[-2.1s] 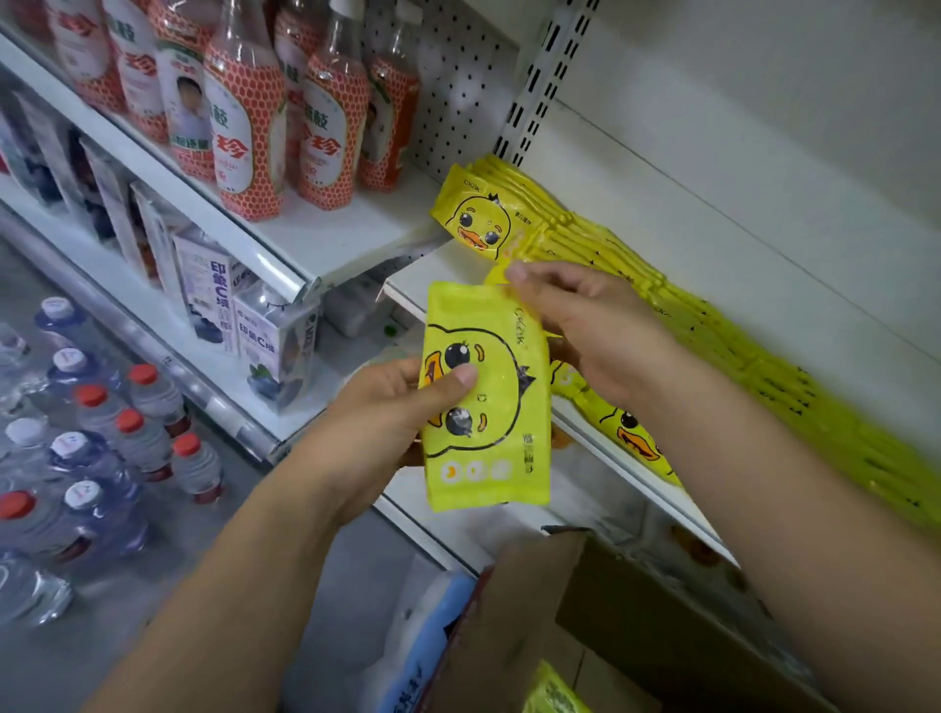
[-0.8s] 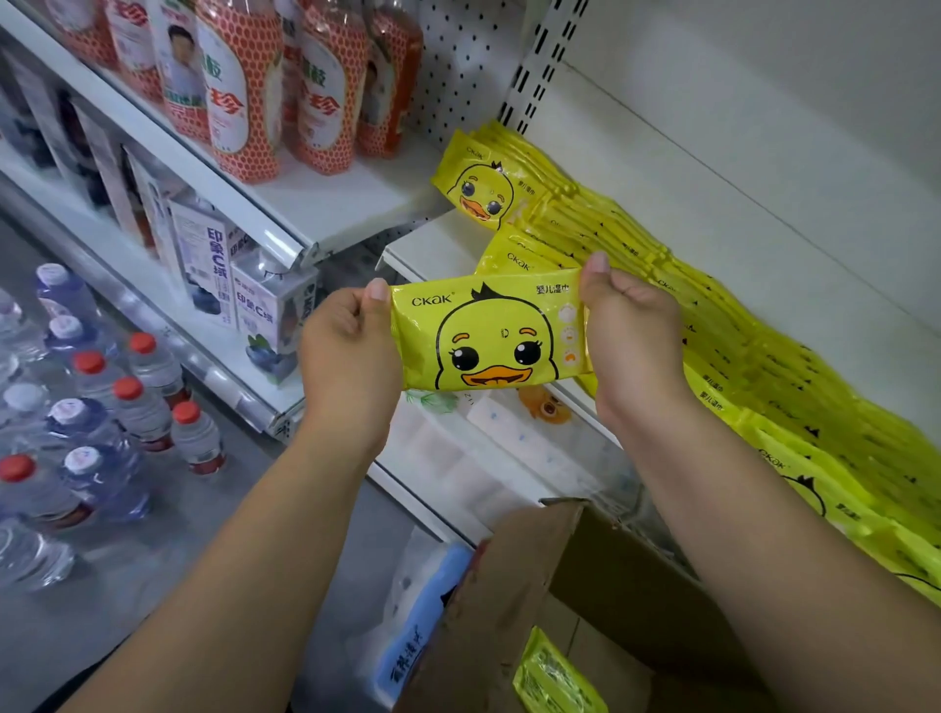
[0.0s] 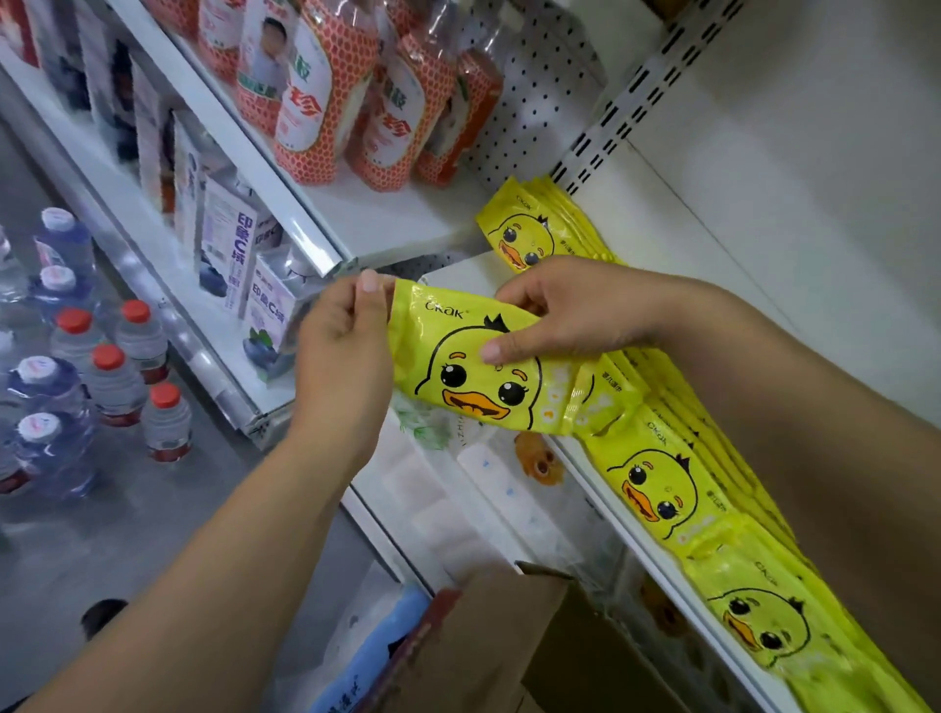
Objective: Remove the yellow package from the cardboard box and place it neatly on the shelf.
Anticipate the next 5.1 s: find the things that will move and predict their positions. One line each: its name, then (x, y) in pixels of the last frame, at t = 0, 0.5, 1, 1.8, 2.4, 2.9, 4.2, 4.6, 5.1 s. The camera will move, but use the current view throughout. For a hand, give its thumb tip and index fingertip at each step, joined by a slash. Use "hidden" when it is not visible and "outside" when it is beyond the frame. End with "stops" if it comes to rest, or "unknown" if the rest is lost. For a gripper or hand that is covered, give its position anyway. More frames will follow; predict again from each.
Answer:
yellow duck wipes pack: (485, 360) (514, 201) (517, 237) (528, 238) stops
left hand: (369, 278)/(400, 293) (454, 315)/(458, 319) (482, 315)/(470, 307) (550, 428)/(529, 406) (554, 699)/(515, 648) (536, 677)/(520, 672) (541, 683)/(504, 636) outside outside
right hand: (479, 357)/(491, 353) (511, 196)/(533, 197) (517, 236)/(549, 209) (658, 413)/(670, 383) outside outside outside outside outside

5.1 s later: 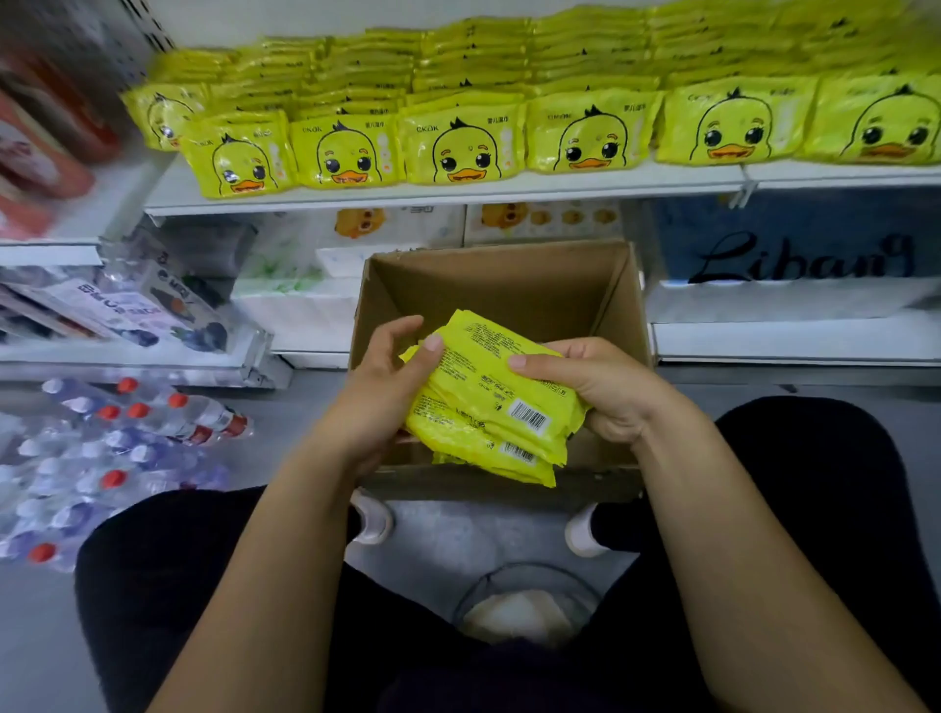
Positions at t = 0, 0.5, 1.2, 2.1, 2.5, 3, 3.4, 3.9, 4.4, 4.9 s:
yellow duck wipes pack: (500, 382) (490, 394) (476, 370) (475, 395) (460, 377) (458, 357) (447, 363) (373, 327) (247, 283) (211, 212)
yellow duck wipes pack: (478, 438) (475, 454) (472, 444) (460, 474) (455, 454) (467, 459) (456, 464) (375, 439) (264, 357) (219, 287)
left hand: (436, 335)/(435, 326) (422, 333)/(443, 366) (389, 330)/(408, 383) (386, 350)/(423, 381) (360, 352)/(406, 371) (407, 371)/(425, 408) (365, 374)/(395, 413) (297, 355)/(301, 410) (174, 275)/(216, 329) (172, 222)/(203, 239)
right hand: (514, 369)/(500, 371) (512, 352)/(496, 363) (553, 321)/(532, 331) (542, 334)/(527, 325) (543, 319)/(523, 347) (528, 326)/(530, 340) (528, 340)/(538, 353) (453, 303)/(463, 311) (287, 296)/(286, 248) (245, 204)/(243, 213)

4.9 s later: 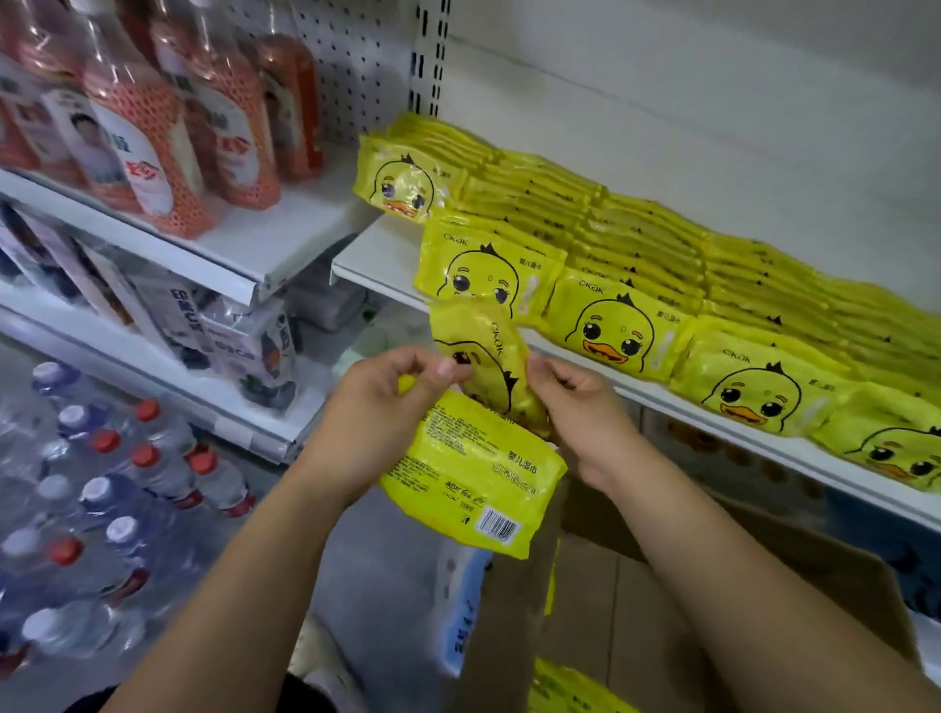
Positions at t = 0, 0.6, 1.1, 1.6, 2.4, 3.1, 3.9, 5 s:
yellow duck wipes pack: (488, 357) (445, 310) (353, 158) (384, 186) (385, 173) stops
yellow duck wipes pack: (473, 473) (423, 409) (313, 304) (285, 271) (351, 260) (389, 296) (461, 308) (475, 339)
left hand: (450, 359)/(458, 383) (424, 323)/(422, 334) (259, 240)/(276, 275) (223, 237)/(248, 271) (279, 225)/(309, 250) (314, 272)/(322, 308) (392, 337)/(400, 346) (400, 308)/(430, 322)
right hand: (526, 360)/(504, 360) (470, 283)/(455, 310) (362, 173)/(379, 165) (386, 188)/(410, 163) (406, 183)/(428, 236) (481, 222)/(494, 272) (554, 291)/(558, 277) (443, 365)/(452, 301)

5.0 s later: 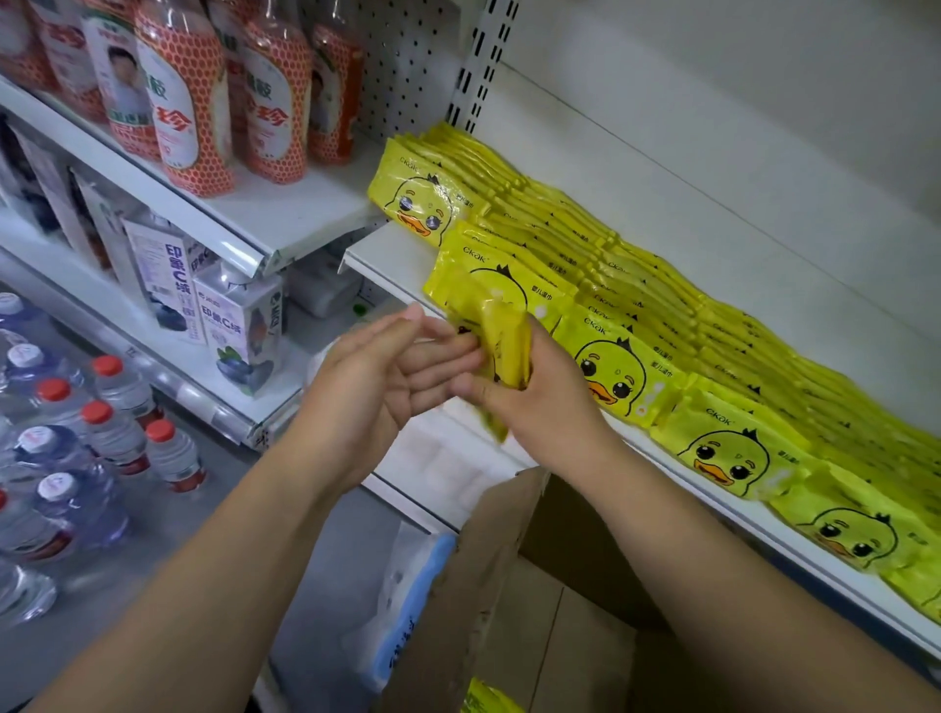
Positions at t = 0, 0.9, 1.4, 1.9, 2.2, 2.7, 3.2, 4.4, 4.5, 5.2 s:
yellow duck wipes pack: (501, 360) (426, 318) (374, 215) (401, 205) stops
yellow duck wipes pack: (488, 701) (488, 701) (488, 701) (488, 701) (488, 701) (488, 701) (488, 701) outside outside (522, 711)
yellow duck wipes pack: hidden hidden hidden hidden hidden hidden (559, 695) outside outside (557, 706)
left hand: (425, 314)/(450, 333) (390, 301)/(405, 316) (304, 277)/(327, 287) (396, 304)/(384, 283) (415, 306)/(398, 286) (412, 302)/(398, 283) (501, 390)/(482, 370) (530, 554)/(498, 574) (529, 552)/(498, 572) (537, 553)/(494, 554)
right hand: (452, 378)/(470, 315) (444, 334)/(440, 307) (388, 222)/(394, 194) (414, 205)/(421, 176) (421, 205)/(436, 175) (439, 203)/(458, 182) (554, 391)/(561, 358) outside/(494, 679) outside/(490, 694) outside

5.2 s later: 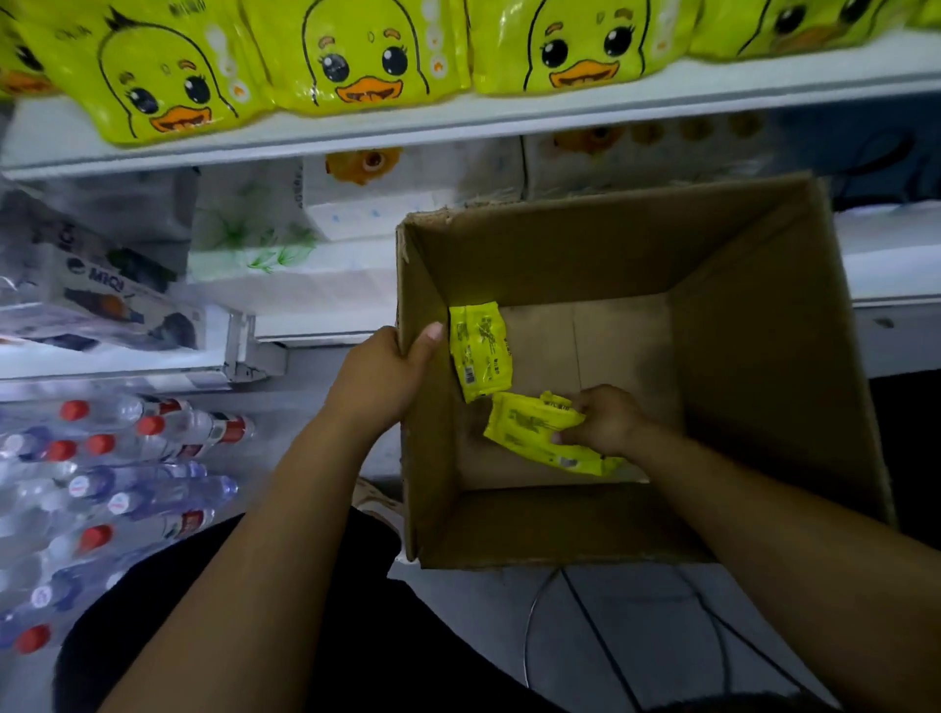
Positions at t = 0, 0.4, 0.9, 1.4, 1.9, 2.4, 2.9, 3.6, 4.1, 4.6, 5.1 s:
yellow duck wipes pack: (544, 432) (677, 397) outside outside (939, 702) (865, 667) (867, 611) (758, 527) (666, 518) (415, 493) (133, 289)
yellow duck wipes pack: (565, 415) (692, 546) outside hidden outside outside outside outside outside outside outside
left hand: (437, 323)/(419, 346) (575, 400)/(522, 364) (847, 632)/(704, 493) (836, 608)/(839, 592) (662, 594)/(703, 610) (601, 574)/(646, 570) (726, 633)/(716, 584) (573, 570)/(591, 526) (474, 567)/(519, 599) (219, 515)/(266, 555) (25, 350)/(154, 369)
right hand: (547, 439)/(566, 428) (680, 407)/(644, 389) outside/(787, 426) (919, 570)/(822, 462) outside/(882, 447) (937, 436)/(904, 495) outside/(921, 462) (933, 461)/(791, 431) (800, 465)/(800, 372) (497, 592)/(474, 471) (178, 245)/(218, 246)

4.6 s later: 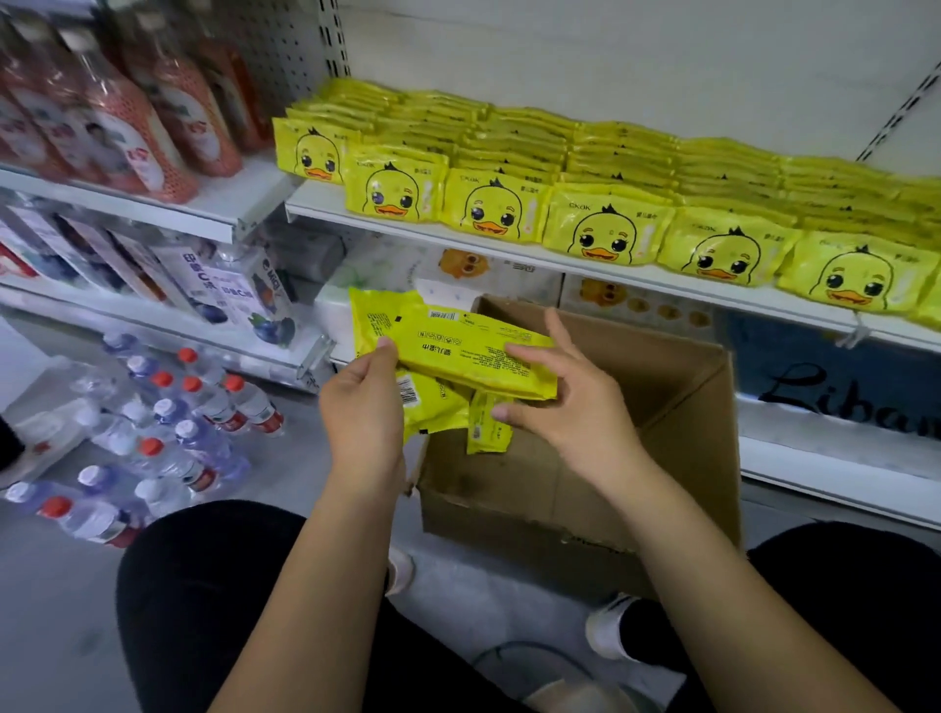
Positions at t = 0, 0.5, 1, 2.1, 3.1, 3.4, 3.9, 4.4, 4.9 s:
yellow duck wipes pack: (473, 350) (402, 257) (367, 232) (306, 207) (300, 163) stops
yellow duck wipes pack: (404, 375) (337, 297) (304, 241) (211, 242) (241, 226) (296, 224) (428, 249) (485, 276) (516, 278)
left hand: (389, 335)/(395, 363) (331, 259)/(359, 292) (299, 203)/(324, 233) (220, 226)/(220, 230) (249, 229)/(234, 219) (291, 217)/(278, 222) (366, 222)/(375, 248) (422, 218)/(442, 258) (455, 255)/(467, 274)
right hand: (489, 415)/(501, 348) (428, 237)/(428, 247) (347, 226)/(354, 227) (291, 201)/(310, 191) (282, 139)/(293, 126) (311, 245)/(301, 213) (457, 224)/(451, 231) (555, 251)/(519, 266) (592, 252)/(558, 283)

